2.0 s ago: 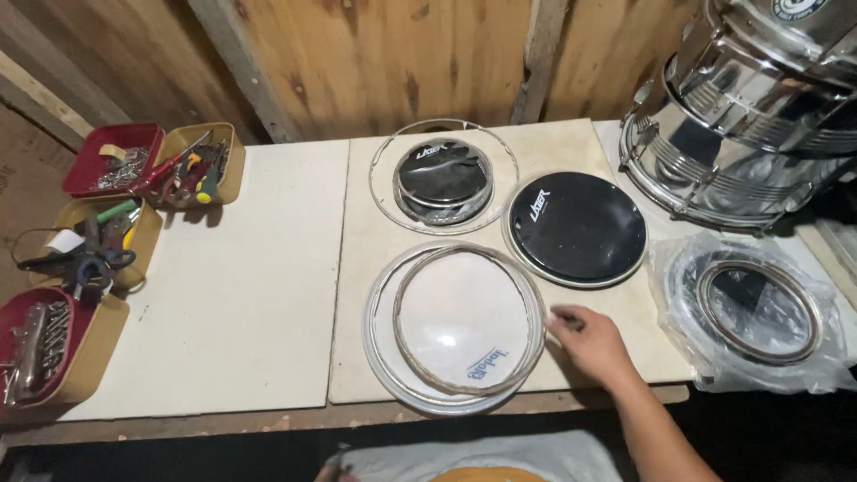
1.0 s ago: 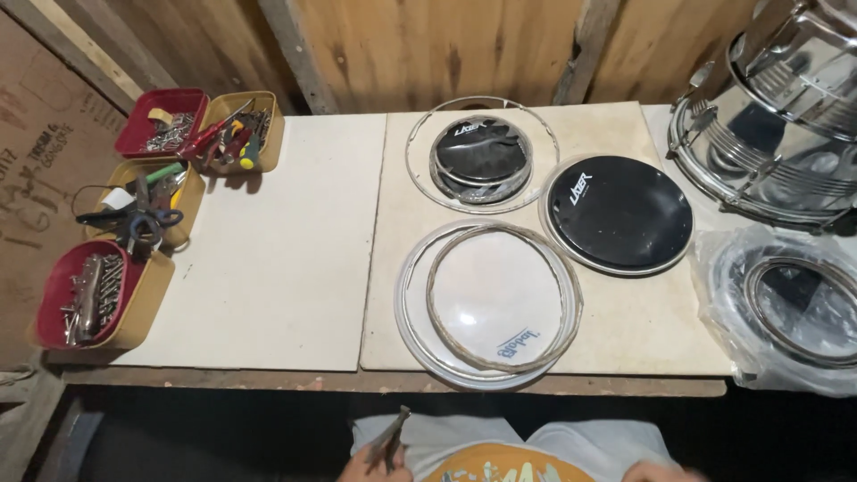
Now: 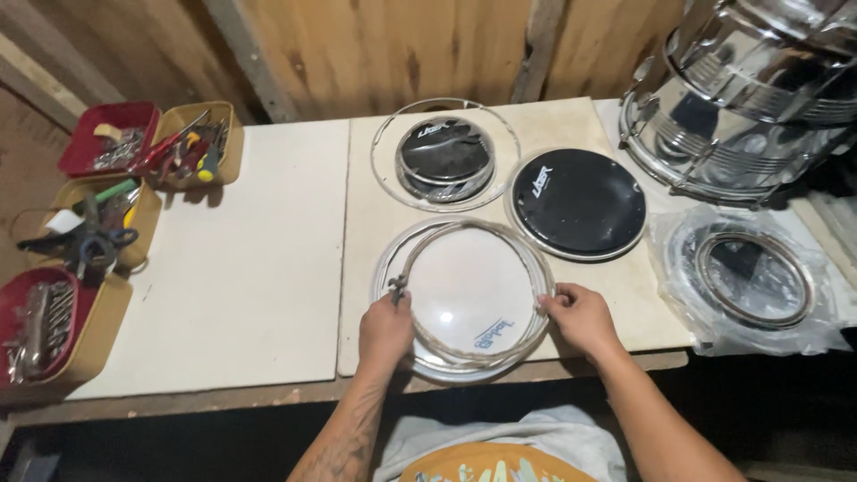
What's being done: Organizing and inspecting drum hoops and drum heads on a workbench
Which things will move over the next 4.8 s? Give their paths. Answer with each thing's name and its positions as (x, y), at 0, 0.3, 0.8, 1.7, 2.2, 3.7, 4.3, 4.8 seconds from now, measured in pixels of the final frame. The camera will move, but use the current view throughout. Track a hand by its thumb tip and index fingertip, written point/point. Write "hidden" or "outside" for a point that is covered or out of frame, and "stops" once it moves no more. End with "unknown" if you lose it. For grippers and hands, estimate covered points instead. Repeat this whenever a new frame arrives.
worn tarnished metal hoop: (477, 292) (508, 292) (560, 264) (466, 281) (550, 266) (633, 285) (675, 291) (682, 302)
small metal pliers: (398, 288) (393, 297) (299, 271) (383, 290) (444, 218) (387, 187) (459, 215) (533, 244)
translucent drum head with blue logo: (458, 300) (457, 301) (371, 293) (356, 282) stops
bright silver hoop: (458, 295) (457, 296) (372, 287) (359, 277) stops
large black Lazer drum head: (577, 202) (577, 202) (577, 202) (577, 202) (577, 202) (577, 202) (579, 203) (537, 187)
thin metal hoop: (446, 155) (446, 155) (446, 155) (446, 155) (446, 155) (358, 154) stops
small torn black Lazer drum head: (446, 153) (446, 153) (446, 153) (446, 153) (446, 153) (359, 167) (360, 159) (360, 159)
small black drum head: (443, 171) (443, 171) (443, 171) (443, 171) (443, 171) (406, 175) stops
left hand: (405, 293)/(404, 302) (399, 297)/(405, 313) (309, 275)/(307, 285) (403, 289)/(412, 296) (447, 225)/(442, 231) (391, 205)/(373, 197) (570, 259)/(557, 238) (507, 241)/(512, 231)
right hand: (542, 298)/(552, 293) (582, 301)/(583, 289) (638, 313)/(643, 291) (549, 284)/(550, 273) (631, 305)/(633, 289) (715, 346)/(716, 328) (761, 360)/(758, 339) (767, 376)/(766, 355)

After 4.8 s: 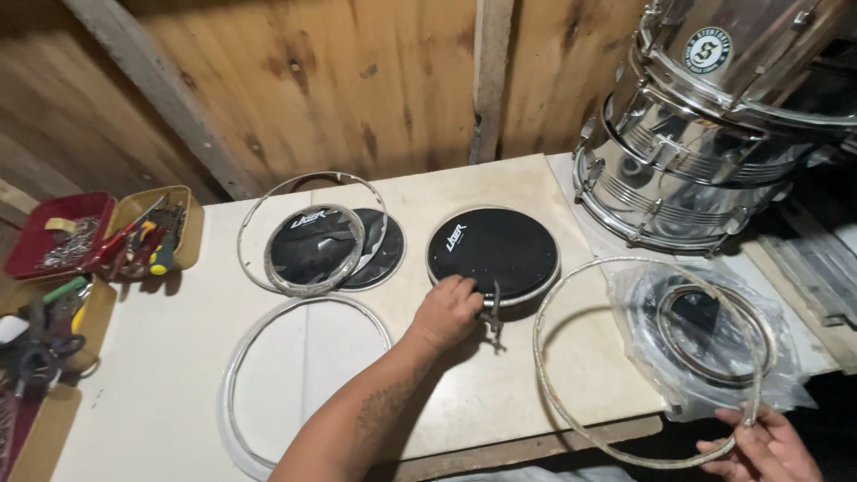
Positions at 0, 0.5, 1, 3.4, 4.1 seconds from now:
worn tarnished metal hoop: (649, 361) (617, 345) (586, 332) (649, 347) (525, 327)
small metal pliers: (494, 316) (348, 224) (167, 358) (423, 326) (237, 416)
large black Lazer drum head: (493, 258) (413, 204) (244, 283) (154, 389) (154, 389)
clear drum head with black dot: hidden (455, 285) (455, 285) (426, 273) (180, 370)
left hand: (469, 313)/(472, 304) (354, 234)/(353, 238) (223, 340)/(209, 344) (410, 327)/(418, 334) (226, 433)/(226, 418)
right hand: (743, 434)/(739, 410) (712, 403)/(709, 382) (670, 378)/(669, 365) (727, 394)/(712, 388) (593, 361)/(597, 348)

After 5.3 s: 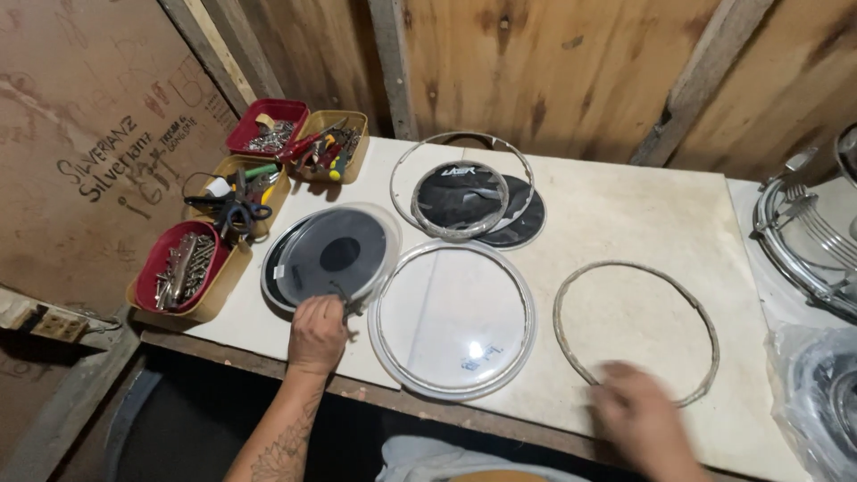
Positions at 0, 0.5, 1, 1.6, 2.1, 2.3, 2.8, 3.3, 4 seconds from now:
small metal pliers: (347, 303) (344, 289) (340, 272) (479, 400) (408, 371) (365, 353) (276, 357) (294, 340) (498, 319)
translucent drum head with blue logo: (451, 321) (451, 321) (451, 321) (451, 321) (385, 309) (343, 299) stops
bright silver hoop: (453, 317) (452, 320) (466, 311) (800, 377) (632, 354) (550, 334) (404, 284) (353, 281) (356, 278)
large black Lazer drum head: (323, 264) (333, 263) (389, 239) (455, 326) (385, 315) (342, 304) stops
clear drum head with black dot: (337, 254) (355, 252) (388, 227) (478, 331) (390, 311) (347, 296) (343, 280) stops
left hand: (326, 309)/(338, 308) (340, 296)/(335, 291) (339, 284)/(336, 291) (472, 418)/(466, 403) (414, 382)/(396, 373) (379, 361)/(357, 351) (286, 355)/(293, 356) (298, 344)/(310, 341) (516, 334)/(510, 338)
right hand: (596, 397)/(594, 384) (474, 391)/(481, 390) (489, 365)/(495, 363) (813, 469)/(826, 464) (642, 442)/(653, 431) (564, 413)/(572, 410) (413, 357)/(428, 356) (368, 351)/(358, 333) (703, 370)/(723, 369)

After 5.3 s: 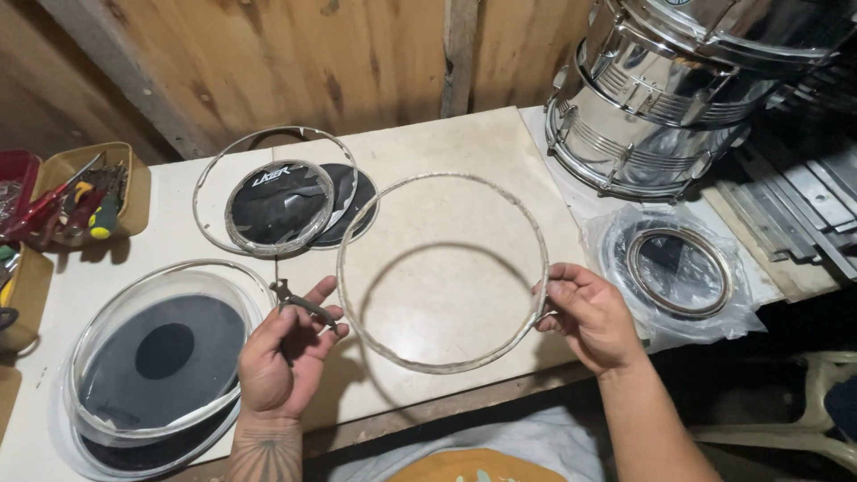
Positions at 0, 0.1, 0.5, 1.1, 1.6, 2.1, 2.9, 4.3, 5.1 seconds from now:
worn tarnished metal hoop: (442, 272) (440, 275) (430, 275) (470, 244) (503, 239) (500, 243) (476, 256) (469, 240) (469, 242)
small metal pliers: (297, 304) (299, 302) (288, 298) (322, 311) (402, 343) (405, 340) (397, 337) (391, 338) (397, 344)
left hand: (290, 310)/(307, 326) (297, 309)/(314, 316) (335, 311)/(313, 323) (349, 309)/(344, 317) (398, 371)/(417, 355) (406, 369)/(421, 357) (407, 348)/(410, 359) (395, 352)/(394, 363) (398, 373)/(412, 362)
right hand: (552, 288)/(548, 274) (549, 293)/(546, 281) (540, 299)/(537, 291) (555, 224)/(537, 257) (611, 230)/(599, 270) (615, 239)/(601, 282) (579, 261)/(569, 305) (564, 228)/(559, 208) (567, 234)/(561, 215)

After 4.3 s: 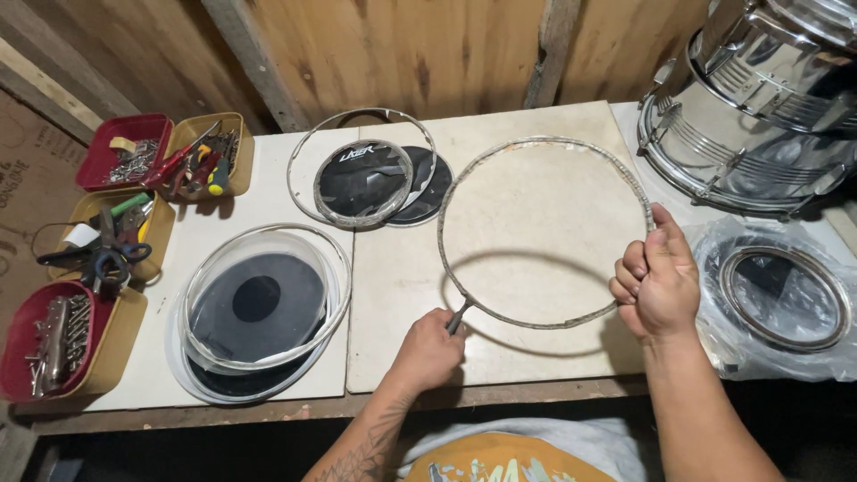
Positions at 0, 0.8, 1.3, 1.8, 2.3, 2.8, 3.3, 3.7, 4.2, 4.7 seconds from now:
left hand: (461, 332)/(458, 342) (463, 351)/(476, 343) (468, 349)/(475, 344) (467, 331)/(461, 342) (463, 340)/(473, 342) (468, 345)/(475, 344) (468, 346)/(478, 339) (470, 332)/(467, 343) (465, 331)/(457, 345) (462, 338)/(478, 335)
right hand: (658, 229)/(654, 208) (661, 235)/(657, 215) (652, 238)/(647, 216) (649, 245)/(641, 219) (675, 225)/(669, 204) (656, 250)/(653, 222) (655, 251)/(651, 223) (650, 254)/(646, 225) (673, 234)/(667, 209) (676, 230)/(673, 205)

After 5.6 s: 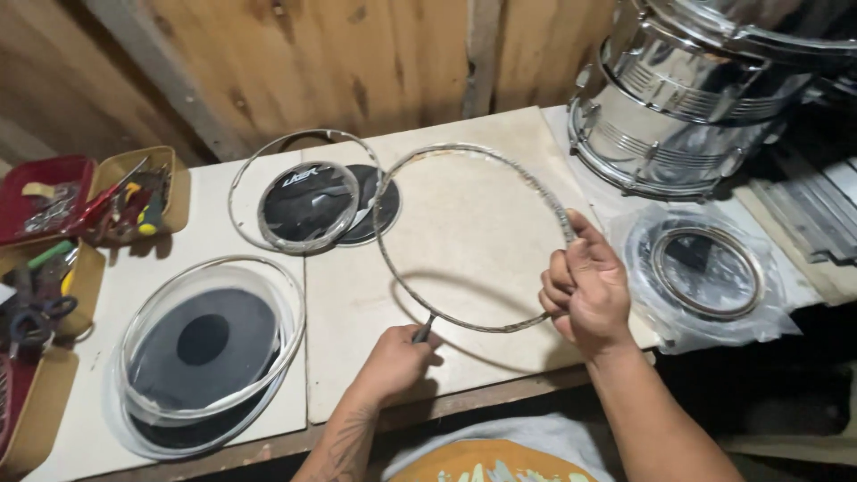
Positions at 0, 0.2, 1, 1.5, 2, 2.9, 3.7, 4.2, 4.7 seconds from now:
worn tarnished metal hoop: (474, 237) (473, 239) (489, 226) (486, 223) (477, 227) (487, 221) (481, 225) (470, 233) (482, 221)
left hand: (430, 353)/(443, 346) (437, 337)/(436, 353) (432, 351)/(436, 359) (419, 343)/(430, 337) (418, 350)/(432, 339) (414, 342)/(416, 351) (419, 347)/(435, 343) (422, 343)/(427, 347) (419, 347)/(425, 353)
right hand: (575, 243)/(567, 216) (575, 247)/(565, 220) (602, 223)/(592, 202) (605, 214)/(577, 244) (594, 217)/(570, 252) (605, 210)/(584, 248) (596, 224)/(573, 259) (580, 237)/(559, 273) (596, 210)/(572, 240)

